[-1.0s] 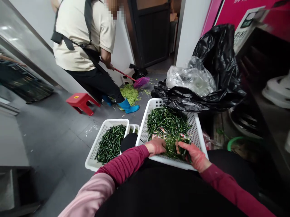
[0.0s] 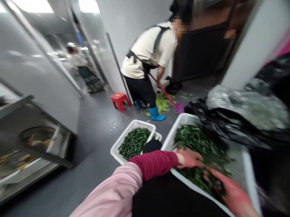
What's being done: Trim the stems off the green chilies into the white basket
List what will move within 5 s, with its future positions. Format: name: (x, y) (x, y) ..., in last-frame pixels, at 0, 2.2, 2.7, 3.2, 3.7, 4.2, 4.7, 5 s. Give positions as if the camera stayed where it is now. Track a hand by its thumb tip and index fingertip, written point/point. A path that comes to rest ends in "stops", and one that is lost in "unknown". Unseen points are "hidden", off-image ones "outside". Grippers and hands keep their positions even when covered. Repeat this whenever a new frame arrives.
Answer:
bunch of green chilies: hidden hidden hidden hidden hidden (198, 168) (207, 174) (211, 175)
right hand: (213, 170)/(208, 167) (143, 127)/(147, 124) (191, 146)/(192, 155) (195, 162)/(193, 168) (194, 159)/(194, 164) (192, 158)/(194, 160) (198, 160)/(199, 164) (204, 162)/(206, 163)

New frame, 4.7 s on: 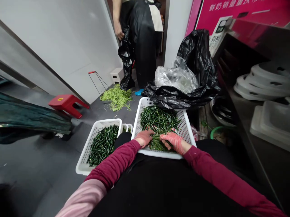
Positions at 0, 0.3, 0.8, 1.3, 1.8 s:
left hand: (153, 138)/(153, 137) (156, 136)/(153, 136) (161, 138)/(159, 140) (149, 133)/(151, 130) unknown
right hand: (160, 136)/(162, 138) (164, 135)/(166, 135) (159, 139)/(162, 141) (158, 147)/(154, 146) (165, 144)/(167, 142)

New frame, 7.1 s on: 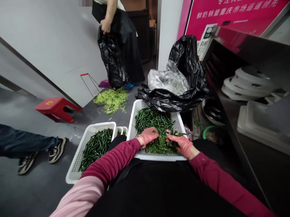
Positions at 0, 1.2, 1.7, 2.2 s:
bunch of green chilies: (174, 142) hidden hidden (183, 137)

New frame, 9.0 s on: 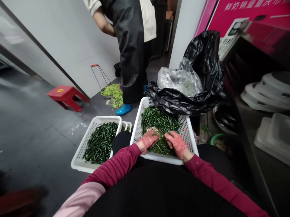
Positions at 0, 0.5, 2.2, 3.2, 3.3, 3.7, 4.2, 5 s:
bunch of green chilies: (170, 139) (169, 143) (172, 143) (177, 141) (177, 143) (173, 142) (171, 144) (167, 141)
left hand: (160, 138)/(161, 137) (164, 145)/(161, 146) (163, 139)/(159, 140) (154, 131)/(154, 127) (156, 132)/(155, 130) (167, 142)/(162, 142) unknown
right hand: (164, 134)/(168, 136) (165, 135)/(166, 138) (166, 133)/(167, 136) (172, 136)/(174, 137) (170, 136)/(172, 138) (170, 132)/(172, 135) (166, 137)/(167, 138) (164, 143)/(166, 140)

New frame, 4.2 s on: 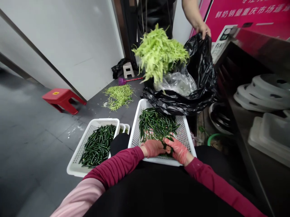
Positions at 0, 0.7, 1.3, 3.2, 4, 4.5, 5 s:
bunch of green chilies: (169, 146) (165, 143) (175, 143) (172, 135) (168, 144) (172, 136) (172, 133)
right hand: (164, 139)/(165, 140) (163, 146)/(164, 142) (170, 138)/(169, 136) (165, 134)/(166, 131) (164, 135)/(163, 135) (167, 133)/(167, 132) (167, 133)/(168, 130)

